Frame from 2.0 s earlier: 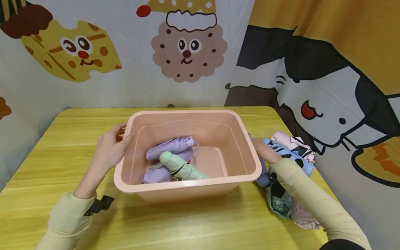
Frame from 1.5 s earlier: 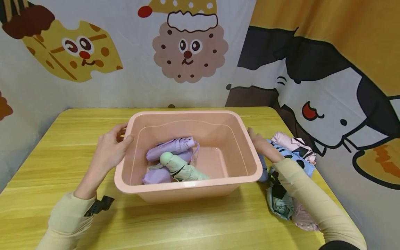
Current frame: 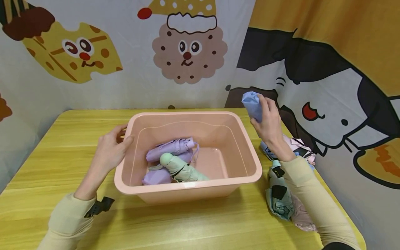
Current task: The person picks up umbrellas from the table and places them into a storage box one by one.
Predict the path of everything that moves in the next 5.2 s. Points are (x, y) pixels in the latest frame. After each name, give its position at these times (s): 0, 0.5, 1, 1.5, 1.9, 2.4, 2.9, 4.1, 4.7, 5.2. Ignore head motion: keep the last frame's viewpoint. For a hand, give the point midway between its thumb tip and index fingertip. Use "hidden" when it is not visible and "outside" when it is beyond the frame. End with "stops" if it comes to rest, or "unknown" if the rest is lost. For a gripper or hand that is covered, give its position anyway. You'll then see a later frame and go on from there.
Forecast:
plain light blue folded umbrella: (256, 115) (251, 108) (237, 112) (209, 107) (176, 127) (157, 147) (157, 158) (161, 165) stops
right hand: (257, 106) (246, 105) (227, 107) (197, 114) (168, 142) (151, 164) (150, 170) (168, 154) (213, 123) (256, 126)

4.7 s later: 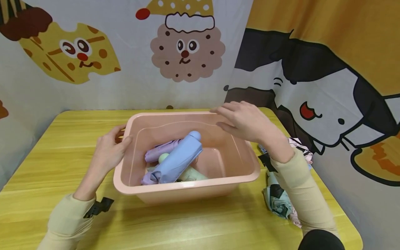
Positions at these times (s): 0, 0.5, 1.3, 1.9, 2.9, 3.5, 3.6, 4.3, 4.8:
blue folded umbrella with black pattern: (262, 149) (262, 149) (280, 155) (280, 155) (273, 145) (269, 138) (269, 137) (268, 123) (265, 115)
right hand: (216, 120) (254, 121) (267, 147) (266, 148) (257, 133) (254, 125) (253, 124) (258, 114) (256, 110)

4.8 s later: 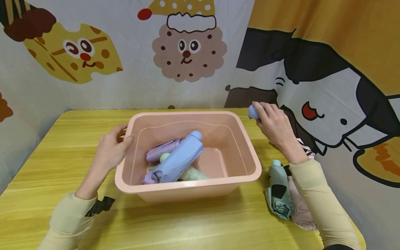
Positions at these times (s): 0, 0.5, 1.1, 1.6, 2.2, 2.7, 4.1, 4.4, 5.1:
blue folded umbrella with black pattern: (264, 115) (263, 108) (236, 102) (200, 117) (173, 141) (169, 146) (149, 158) stops
right hand: (258, 110) (252, 108) (222, 108) (181, 131) (151, 166) (151, 172) (211, 127) (238, 121) unknown

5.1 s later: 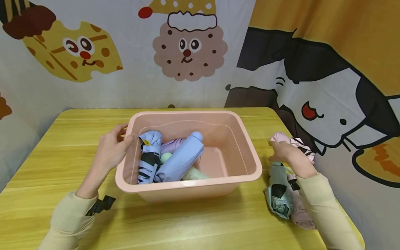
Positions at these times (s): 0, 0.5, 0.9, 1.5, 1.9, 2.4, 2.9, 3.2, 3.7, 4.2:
teal folded umbrella with black pattern: (279, 190) (279, 190) (279, 190) (277, 189) (275, 182) (272, 166) (267, 151) (264, 142) (259, 126) (259, 114)

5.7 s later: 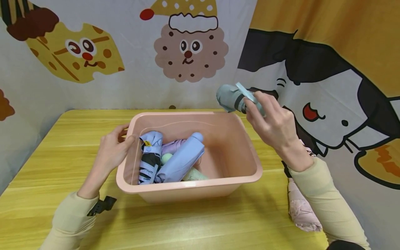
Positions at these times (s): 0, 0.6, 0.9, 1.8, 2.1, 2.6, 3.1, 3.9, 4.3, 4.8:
teal folded umbrella with black pattern: (239, 99) (215, 102) (196, 111) (169, 142) (168, 144) (169, 146) stops
pink folded umbrella with black pattern: (308, 151) (308, 151) (308, 151) (308, 151) (308, 151) (308, 151) (308, 151) (308, 151) (308, 151) (290, 145)
right hand: (251, 102) (226, 105) (205, 114) (166, 150) (165, 155) (166, 161) (203, 131) (280, 117) (281, 134) (281, 143)

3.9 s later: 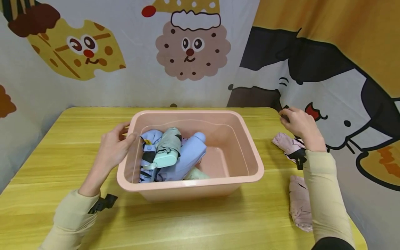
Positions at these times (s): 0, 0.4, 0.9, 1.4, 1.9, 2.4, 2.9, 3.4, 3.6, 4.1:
pink folded umbrella with black pattern: (293, 149) (293, 149) (294, 147) (293, 146) (289, 143) (281, 134) (276, 125) (271, 116) (270, 114) (265, 107)
right hand: (282, 117) (282, 133) (282, 142) (282, 141) (278, 137) (273, 131) (267, 123) (261, 116) (260, 112) (254, 103)

